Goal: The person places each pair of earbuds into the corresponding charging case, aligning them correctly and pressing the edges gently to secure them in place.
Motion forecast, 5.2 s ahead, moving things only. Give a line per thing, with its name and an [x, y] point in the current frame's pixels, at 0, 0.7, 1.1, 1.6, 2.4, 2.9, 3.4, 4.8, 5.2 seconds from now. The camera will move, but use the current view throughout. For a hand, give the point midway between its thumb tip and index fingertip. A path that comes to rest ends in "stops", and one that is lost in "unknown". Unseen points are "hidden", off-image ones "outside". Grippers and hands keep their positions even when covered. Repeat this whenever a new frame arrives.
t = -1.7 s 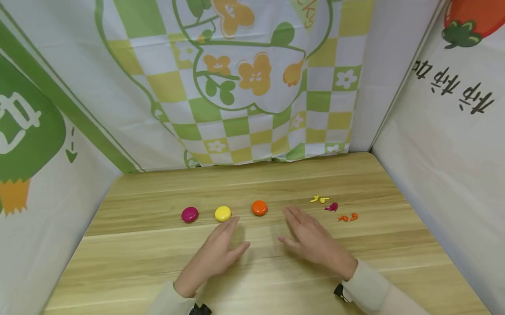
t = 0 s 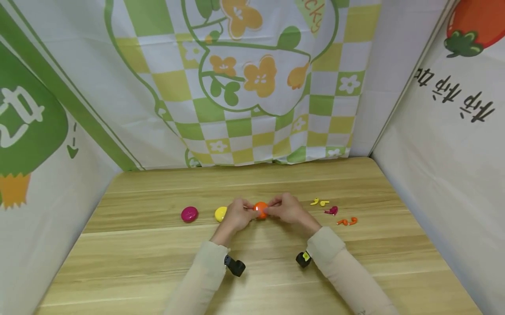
orange earbud charging case: [260, 210] [262, 215] [262, 220] [263, 222] stops
left hand: [252, 209] [256, 215] [256, 220] stops
right hand: [258, 208] [259, 211] [259, 216] [260, 218] [262, 213] [278, 211] [317, 211] [333, 220] [332, 224]

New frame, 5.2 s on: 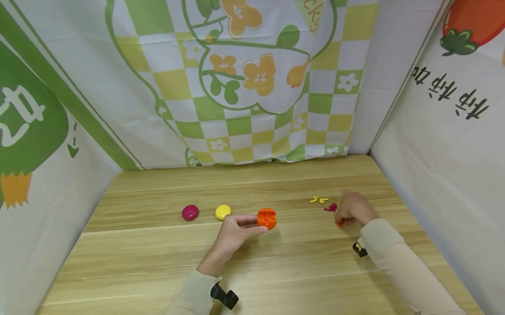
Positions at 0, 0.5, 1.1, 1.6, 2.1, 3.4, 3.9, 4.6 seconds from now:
orange earbud: [340, 222] [339, 218] [324, 194] [309, 191] [291, 192] [261, 211] stops
right hand: [332, 221] [333, 213] [315, 194] [302, 190] [284, 192] [257, 211] stops

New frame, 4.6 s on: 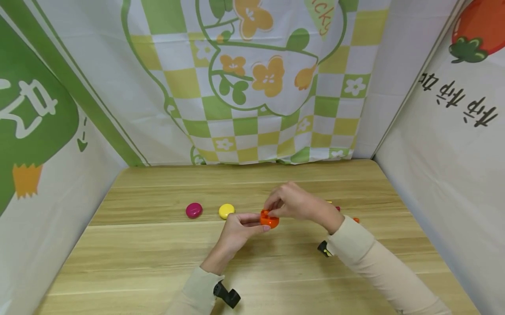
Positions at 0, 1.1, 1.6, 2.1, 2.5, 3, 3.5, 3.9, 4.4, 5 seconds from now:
orange earbud: [357, 220] [357, 220] [357, 220] [357, 220] [357, 220] [355, 222] [354, 222] [351, 220] [346, 216] [330, 211]
right hand: [260, 213] [288, 200] [323, 201] [342, 211] [348, 217] [346, 219] [346, 218] [343, 213] [337, 211] [325, 207]

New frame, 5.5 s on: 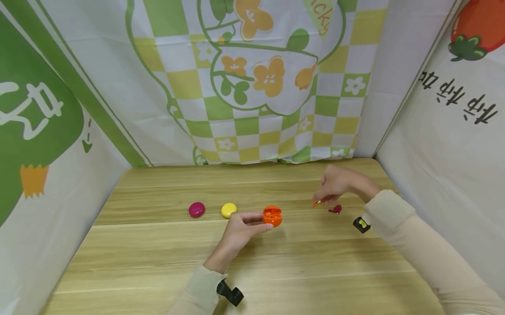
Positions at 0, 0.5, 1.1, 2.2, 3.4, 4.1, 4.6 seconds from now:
orange earbud: [315, 204] [298, 205] [277, 209] [273, 211] hidden hidden hidden
right hand: [310, 200] [293, 200] [276, 206] [268, 210] [268, 200] [266, 205] [265, 209]

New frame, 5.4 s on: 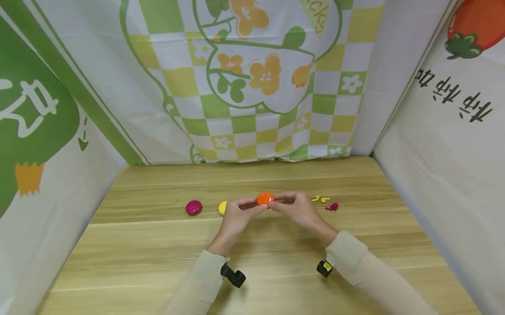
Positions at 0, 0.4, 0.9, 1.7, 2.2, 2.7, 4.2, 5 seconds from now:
orange earbud charging case: [266, 200] [267, 189] stops
yellow earbud charging case: [223, 207] [223, 207] [223, 207] [223, 207] [223, 207] [227, 208] [258, 209] [265, 217]
left hand: [258, 200] [258, 191] [259, 191] [242, 193] [217, 201] [218, 209] [251, 211] [256, 218]
right hand: [262, 201] [264, 191] [264, 190] [261, 192] [236, 203] [226, 208] [257, 209] [263, 213]

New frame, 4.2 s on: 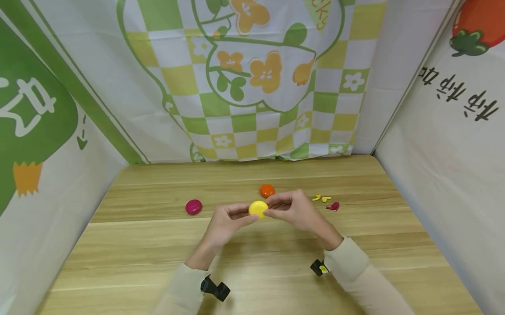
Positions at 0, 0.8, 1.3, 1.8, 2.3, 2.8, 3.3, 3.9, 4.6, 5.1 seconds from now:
yellow earbud charging case: [258, 209] [265, 217] stops
left hand: [251, 211] [256, 217] stops
right hand: [257, 208] [263, 212] [263, 214] [265, 210] [267, 207] [292, 192] [310, 193] [311, 197] [309, 198] [308, 192]

